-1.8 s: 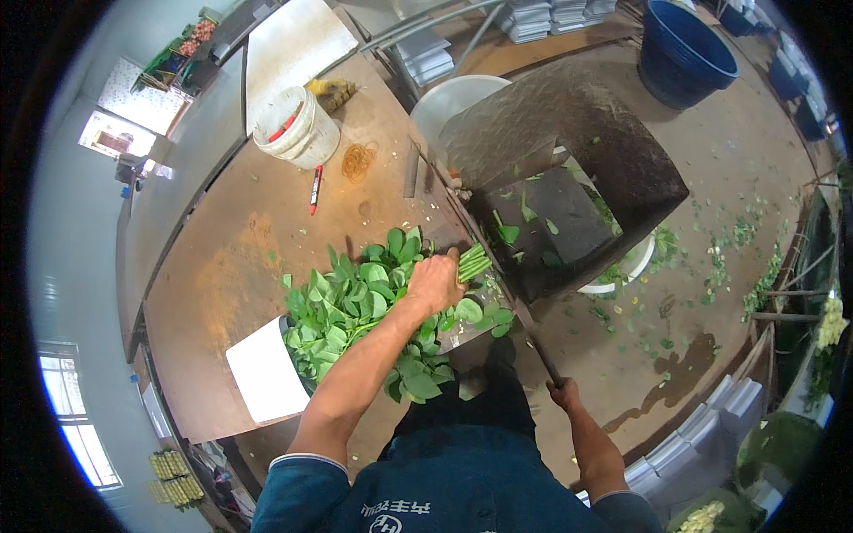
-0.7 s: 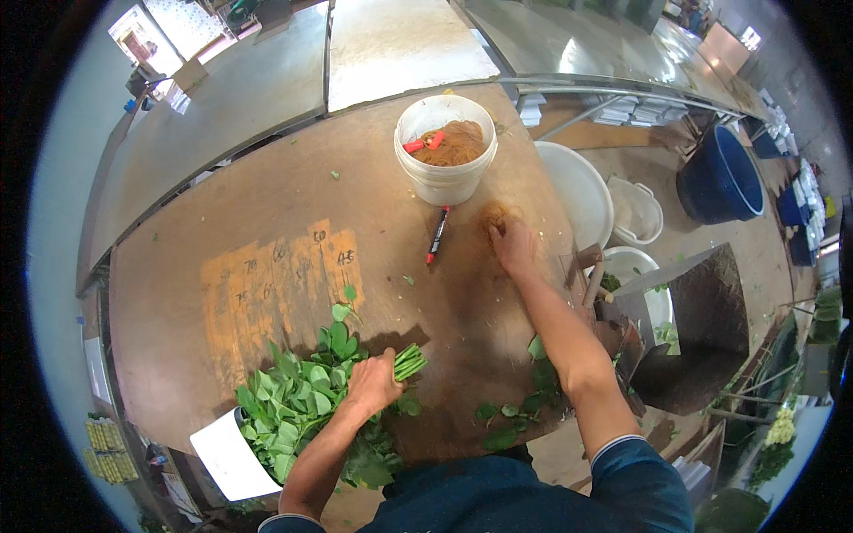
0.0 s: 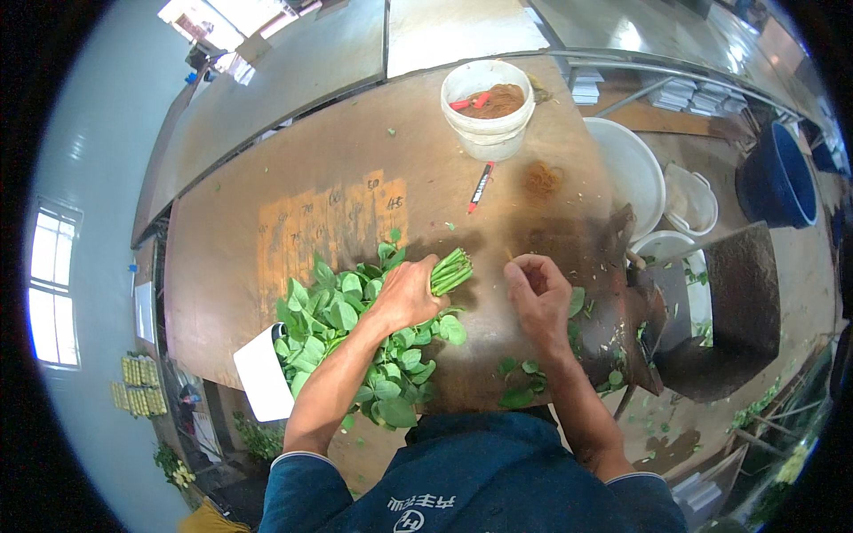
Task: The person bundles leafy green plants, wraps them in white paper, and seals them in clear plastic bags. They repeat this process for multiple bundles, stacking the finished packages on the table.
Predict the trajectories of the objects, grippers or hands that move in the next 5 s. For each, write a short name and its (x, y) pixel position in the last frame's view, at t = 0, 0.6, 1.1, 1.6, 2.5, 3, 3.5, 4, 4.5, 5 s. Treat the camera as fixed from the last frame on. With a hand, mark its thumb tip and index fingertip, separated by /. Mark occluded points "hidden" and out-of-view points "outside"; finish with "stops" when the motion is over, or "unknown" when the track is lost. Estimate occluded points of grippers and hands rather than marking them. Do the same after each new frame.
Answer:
rose bouquet in white paper sleeve: (340, 336) (363, 338) (363, 342) (366, 341) (356, 336) (368, 348) (355, 336) (358, 335) (366, 330) (361, 337)
rubber band: (509, 255) (464, 341) (526, 292) (526, 302) (480, 302) (477, 302) (472, 288) (482, 285) (494, 286) (478, 279)
left hand: (442, 297)/(433, 279) (486, 308)/(473, 289) (485, 317)/(473, 295) (489, 324)/(482, 303) (478, 308)/(464, 289) (481, 327)/(473, 307) (468, 300)/(453, 281) (474, 296)/(459, 278) (485, 297)/(475, 284) (473, 296)/(460, 274)
right hand: (511, 268)/(512, 266) (442, 379)/(444, 377) (521, 307)/(519, 308) (533, 313)/(532, 311) (483, 312)/(483, 316) (463, 273)/(477, 285) (497, 290)/(494, 300) (501, 283)/(504, 288) (501, 294)/(510, 296) (525, 317)/(526, 305)

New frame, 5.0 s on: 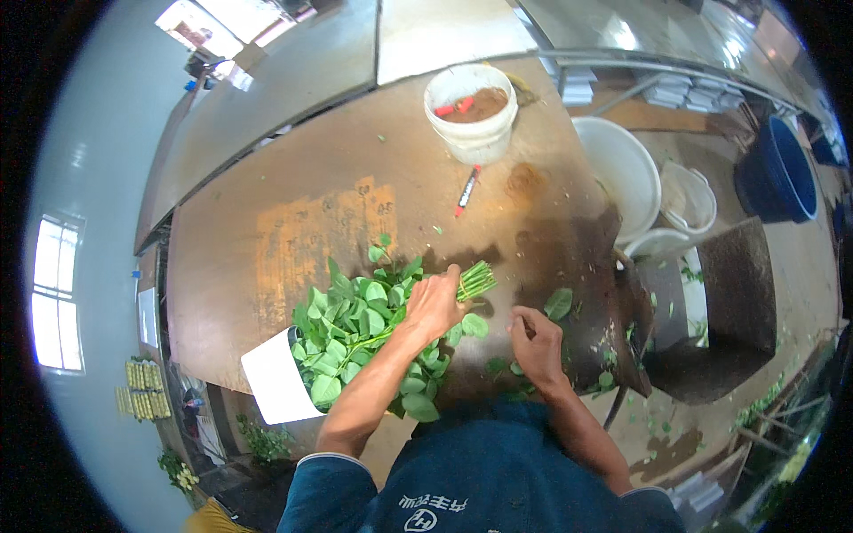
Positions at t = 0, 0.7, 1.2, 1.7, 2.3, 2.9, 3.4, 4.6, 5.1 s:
rose bouquet in white paper sleeve: (355, 340) (261, 309) (321, 319) (280, 323) (295, 323) (297, 323) (300, 322) (308, 326) (229, 378)
red and black marker: (467, 192) (467, 187) (424, 275) (281, 350) (299, 355) (302, 352) (351, 305) (458, 193) (458, 193)
left hand: (462, 300)/(449, 279) (155, 219)/(154, 236) (238, 252)/(243, 266) (295, 334)/(284, 318) (318, 330)/(308, 316) unknown
right hand: (513, 321)/(513, 309) (474, 188)/(488, 190) (463, 267)/(467, 276) (326, 344)/(326, 338) (329, 348)/(333, 343) (331, 345)/(337, 345) (373, 296)/(378, 304) (366, 312)/(364, 311) (238, 349)/(250, 345)

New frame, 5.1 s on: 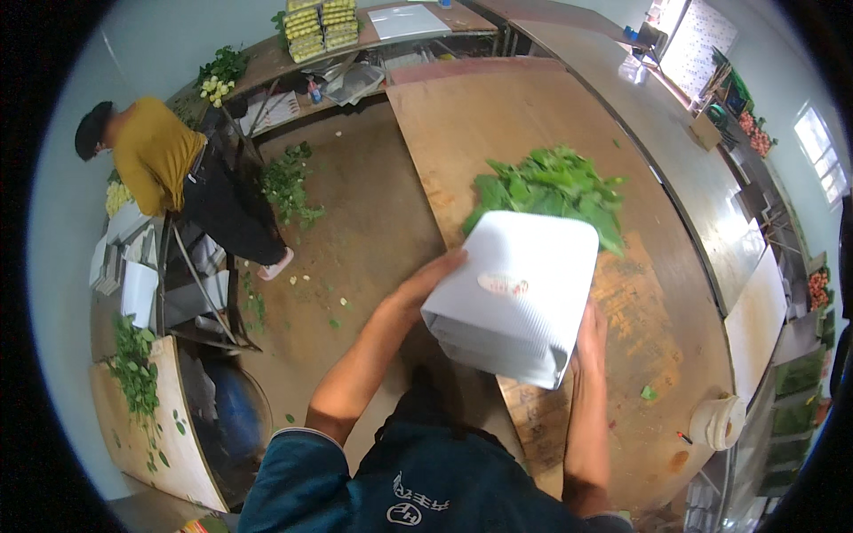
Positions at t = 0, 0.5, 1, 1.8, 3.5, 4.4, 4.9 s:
rose bouquet in white paper sleeve: (524, 266) (356, 145) (330, 111) (398, 45) (411, 14) stops
left hand: (465, 251)/(480, 257) (286, 126)/(321, 134) (282, 100)/(303, 111) (361, 42)/(371, 44) (400, 32)/(410, 33) (379, 61)/(388, 65) (391, 88)/(399, 91)
right hand: (583, 296)/(569, 294) (410, 118)/(403, 135) (368, 93)/(361, 105) (418, 75)/(420, 78) (401, 2)/(404, 4) outside outside

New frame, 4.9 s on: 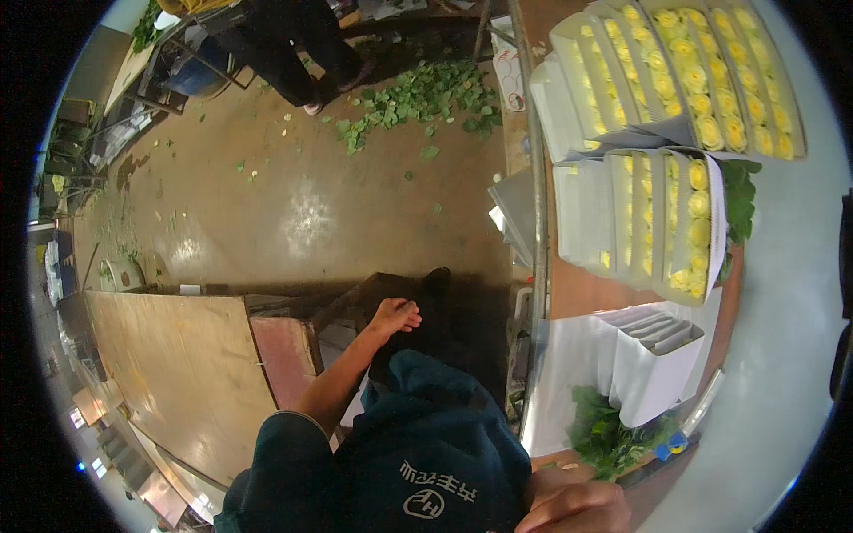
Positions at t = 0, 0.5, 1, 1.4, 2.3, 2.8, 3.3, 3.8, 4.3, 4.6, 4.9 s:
tall stack of wrapped yellow roses: (673, 80) (673, 80) (673, 80) (673, 80) (673, 80) (681, 53) (676, 12) (721, 59) stops
short stack of wrapped yellow roses: (646, 220) (646, 220) (646, 220) (646, 220) (646, 220) (651, 181) (643, 125) (665, 145) stops
left hand: (414, 301)/(416, 311) (393, 309)/(397, 318) (386, 306)/(390, 314) (385, 296)/(389, 305) (457, 160)/(461, 153) (600, 40)/(552, 20) outside (672, 182)/(659, 168) (602, 375)/(600, 371) (608, 379)/(608, 370) (613, 380)/(607, 372)
right hand: outside (479, 297)/(488, 288) (476, 354)/(483, 349) (483, 339)/(488, 334) (644, 278)/(629, 263) (648, 238)/(631, 223) (660, 190)/(637, 187) (682, 379)/(687, 377) (667, 370)/(666, 367) stops

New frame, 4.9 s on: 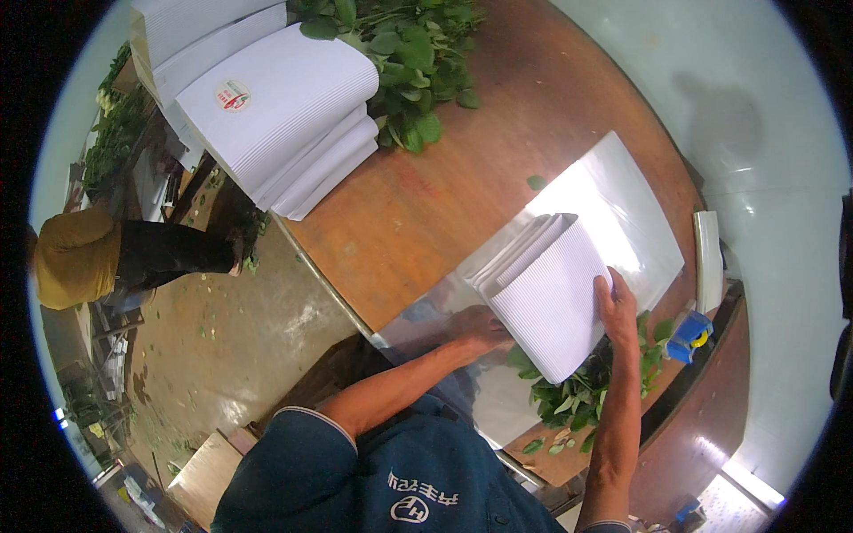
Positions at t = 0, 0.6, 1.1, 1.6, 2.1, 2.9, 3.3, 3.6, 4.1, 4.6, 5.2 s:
clear plastic sheet: (540, 286) (540, 286) (540, 286) (523, 295) (527, 298) (533, 318) (531, 310) (534, 314) (564, 290) (569, 267) (598, 257)
left hand: (521, 334)/(517, 324) (439, 304)/(438, 288) (432, 302)/(435, 281) (447, 278)/(438, 268) (449, 303)/(442, 304) (444, 313)/(452, 329) (401, 332)/(406, 343) (415, 333)/(417, 346) (471, 292)/(478, 307) (539, 359)/(556, 333) (514, 348)/(541, 320)
right hand: (597, 280)/(604, 268) outside (559, 477)/(550, 459) (494, 434)/(487, 437) (475, 443)/(467, 456) (473, 400)/(492, 390) (470, 421)/(478, 413) (477, 422)/(483, 414) (578, 417)/(584, 412) (602, 345)/(601, 344) (661, 355)/(657, 358)

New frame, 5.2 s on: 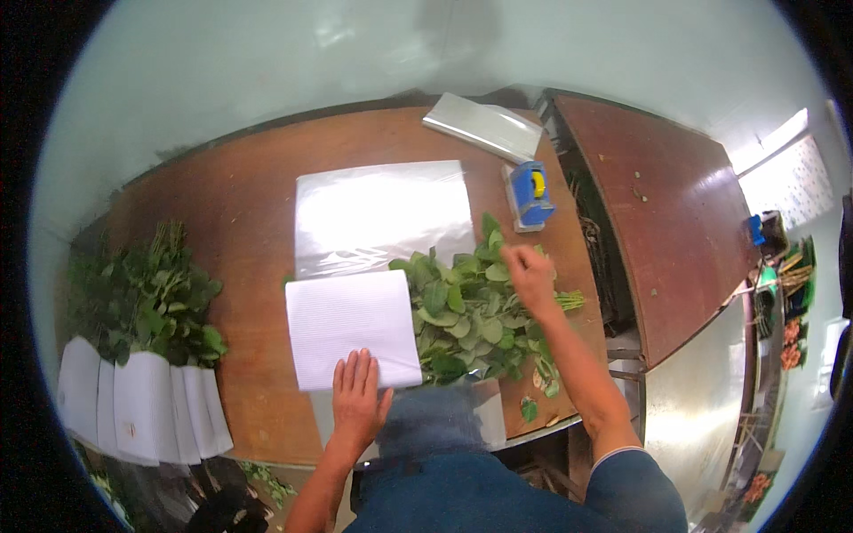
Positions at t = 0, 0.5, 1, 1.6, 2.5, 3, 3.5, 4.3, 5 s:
rose bouquet in white paper sleeve: (407, 324) (407, 324) (407, 324) (407, 324) (385, 327) (382, 326) (392, 324) stops
clear plastic sheet: (384, 260) (383, 250) (385, 256) (357, 275) (376, 261) (368, 259) (373, 252) (341, 266) (358, 316)
cigarette: hidden hidden hidden hidden (317, 378) (315, 279) (311, 236) (283, 230) hidden
piece of clear tape: hidden (539, 205) (542, 243) (340, 341) hidden hidden hidden hidden hidden
left hand: (387, 392)/(371, 361) (378, 398)/(367, 365) (387, 394)/(375, 361) (396, 383)/(387, 354) (329, 375)/(331, 375) (323, 278)/(321, 279) (323, 244)/(322, 232) (293, 240)/(297, 232) (317, 361)/(315, 344)
right hand: (505, 252)/(512, 255) (543, 203)/(546, 203) (540, 237)/(540, 240) (337, 340)/(345, 326) (386, 298)/(390, 268) (385, 305)/(386, 273) (383, 307)/(385, 275) (352, 272)/(356, 220) (397, 361)/(392, 358)

